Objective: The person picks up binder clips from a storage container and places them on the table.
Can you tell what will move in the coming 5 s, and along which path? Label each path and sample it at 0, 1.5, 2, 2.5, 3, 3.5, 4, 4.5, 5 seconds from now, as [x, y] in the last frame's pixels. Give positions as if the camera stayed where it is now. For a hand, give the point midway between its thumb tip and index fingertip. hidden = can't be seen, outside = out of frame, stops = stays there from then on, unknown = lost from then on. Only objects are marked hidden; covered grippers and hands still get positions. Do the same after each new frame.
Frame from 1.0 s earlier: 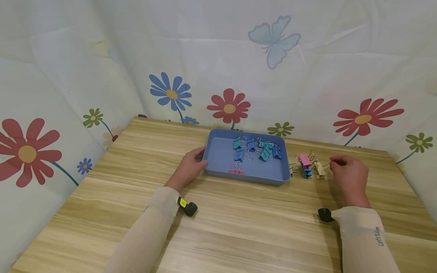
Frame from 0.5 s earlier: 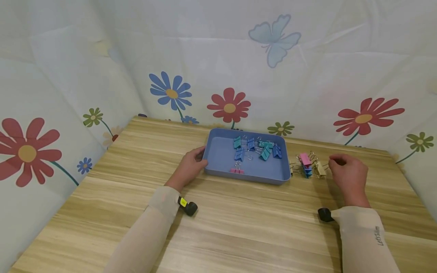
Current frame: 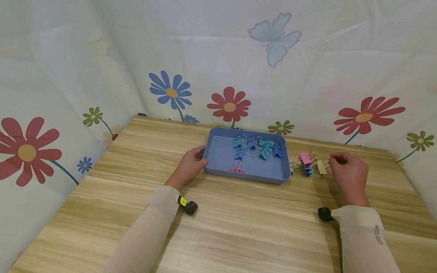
right hand: [332, 156] [333, 155] [340, 150] [335, 140] [306, 139] [283, 143] [265, 147] [249, 153] [239, 159]

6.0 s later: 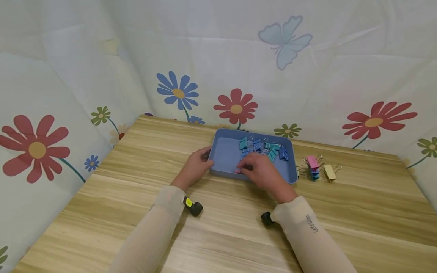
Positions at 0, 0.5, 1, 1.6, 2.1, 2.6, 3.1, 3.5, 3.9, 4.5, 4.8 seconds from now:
pink binder clip: [240, 171] [244, 169] [257, 158] [274, 148] [294, 141] [304, 137] [335, 144] [336, 153] [332, 163] [329, 168] [330, 169]
right hand: [241, 169] [247, 166] [263, 156] [282, 147] [303, 139] [312, 137] [340, 138] [336, 147] [330, 155] [328, 159] [327, 159]

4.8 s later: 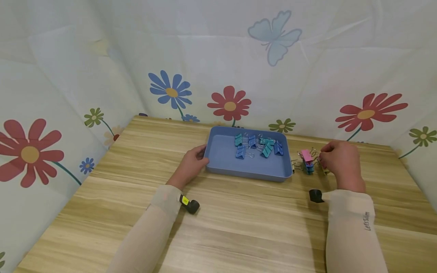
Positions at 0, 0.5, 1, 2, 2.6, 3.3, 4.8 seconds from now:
pink binder clip: [323, 162] [324, 164] [326, 171] stops
right hand: [321, 153] [321, 149] [327, 143] [311, 135] [285, 140] [271, 145] [262, 143]

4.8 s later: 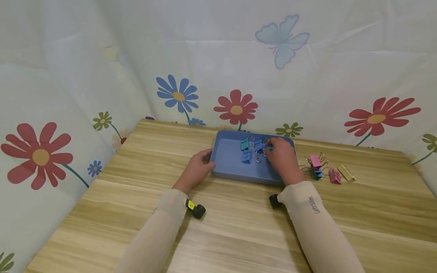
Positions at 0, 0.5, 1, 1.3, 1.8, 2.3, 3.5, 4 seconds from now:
teal binder clip: hidden [268, 157] [267, 158] [266, 158] [264, 160] [269, 163] [299, 166] [310, 171]
right hand: [269, 147] [271, 150] [272, 151] [271, 151] [268, 152] [273, 153] [307, 156] [314, 159]

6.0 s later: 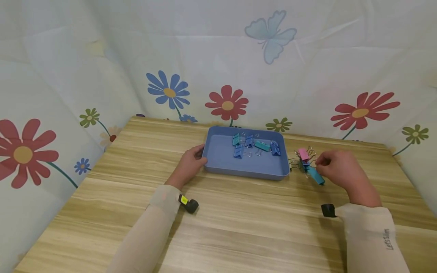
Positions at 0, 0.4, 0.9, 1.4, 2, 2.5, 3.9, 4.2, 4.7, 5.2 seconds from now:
right hand: [316, 167] [313, 170] [311, 171] [306, 172] [305, 172] [308, 166] [281, 156] [272, 155] [259, 153] [252, 149]

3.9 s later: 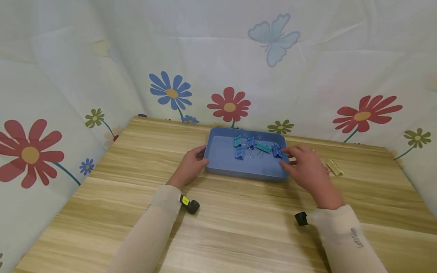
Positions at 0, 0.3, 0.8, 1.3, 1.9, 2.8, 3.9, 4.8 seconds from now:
blue binder clip: [240, 153] [240, 153] [240, 153] [240, 153] [240, 153] [239, 153] [241, 154] [254, 154]
right hand: [282, 158] [274, 157] [260, 155] [254, 151] [249, 146] [248, 145] [246, 147] [260, 149]

